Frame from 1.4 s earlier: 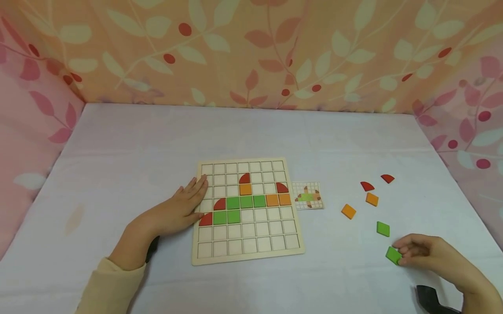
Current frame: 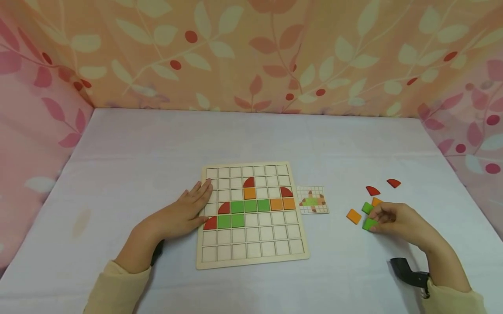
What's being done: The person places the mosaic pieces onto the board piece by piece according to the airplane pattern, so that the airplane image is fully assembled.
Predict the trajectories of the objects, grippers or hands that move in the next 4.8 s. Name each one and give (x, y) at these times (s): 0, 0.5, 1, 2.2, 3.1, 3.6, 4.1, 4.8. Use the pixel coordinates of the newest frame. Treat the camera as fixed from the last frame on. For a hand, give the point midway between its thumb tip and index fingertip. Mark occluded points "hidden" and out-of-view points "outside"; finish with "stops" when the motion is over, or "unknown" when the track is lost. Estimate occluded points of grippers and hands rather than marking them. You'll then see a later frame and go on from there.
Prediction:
green square tile: (369, 224) (354, 215) (328, 207) (273, 212) (254, 218) stops
right hand: (370, 225) (357, 215) (330, 208) (274, 213) (254, 216) (253, 217) (253, 217) (291, 207)

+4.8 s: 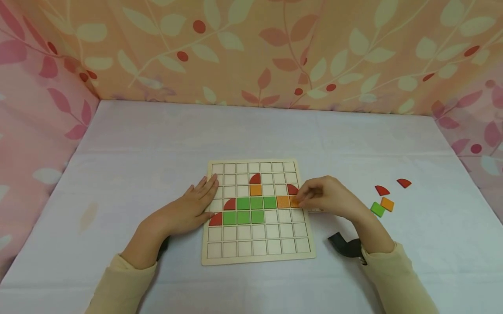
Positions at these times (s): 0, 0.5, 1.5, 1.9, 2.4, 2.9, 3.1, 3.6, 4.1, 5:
green square tile: (377, 209) (377, 209) (377, 208) (377, 207) (375, 207) (370, 201) (367, 200) (347, 201) (318, 199) (278, 209)
right hand: (298, 206) (351, 202) (383, 204) (378, 207) (377, 207) (374, 198) (370, 197) (350, 198) (321, 196) (277, 207)

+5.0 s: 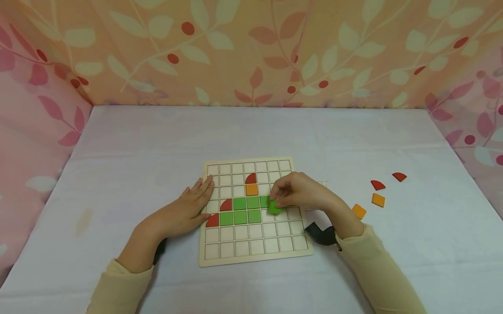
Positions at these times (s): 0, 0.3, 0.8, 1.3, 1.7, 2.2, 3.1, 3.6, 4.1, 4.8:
right hand: (273, 206) (268, 210) (266, 212) (266, 212) (266, 212) (298, 199) (356, 201) (359, 209) (358, 214) (356, 212)

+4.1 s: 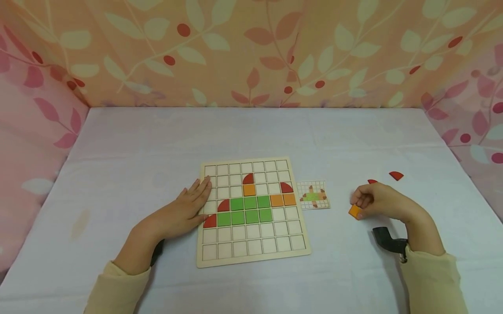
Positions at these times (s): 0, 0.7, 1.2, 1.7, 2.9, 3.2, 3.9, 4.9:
orange square tile: (355, 211) (354, 210) (351, 208) (350, 208) (318, 203) (301, 207) (282, 212) (279, 214)
right hand: (355, 213) (353, 212) (352, 210) (351, 209) (318, 204) (302, 206) (285, 212) (284, 213)

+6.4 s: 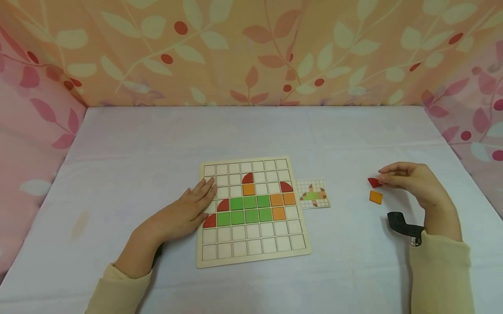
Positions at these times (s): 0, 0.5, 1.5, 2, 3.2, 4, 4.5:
red quarter-circle tile: (375, 182) (374, 181) (371, 184) (353, 183) (305, 201) (296, 210) (293, 211)
right hand: (379, 176) (373, 179) (372, 180) (356, 178) (306, 199) (299, 208) (299, 209)

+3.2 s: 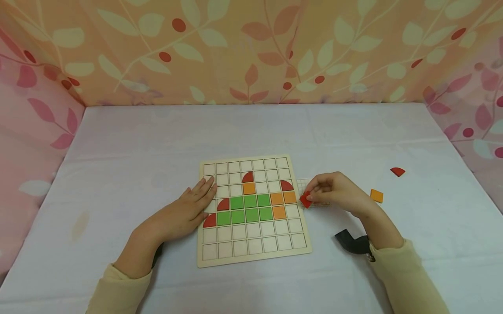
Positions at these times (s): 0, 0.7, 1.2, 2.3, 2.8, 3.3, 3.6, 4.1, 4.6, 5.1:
red quarter-circle tile: (306, 200) (296, 209) (294, 210) stops
orange square tile: (376, 196) (376, 196) (376, 196) (376, 196) (376, 196) (376, 196) (376, 196) (374, 196) (370, 196) (363, 194)
right hand: (306, 198) (299, 207) (299, 208) (312, 198) (341, 181) (372, 181) (386, 189) (379, 196) (373, 198) (367, 195)

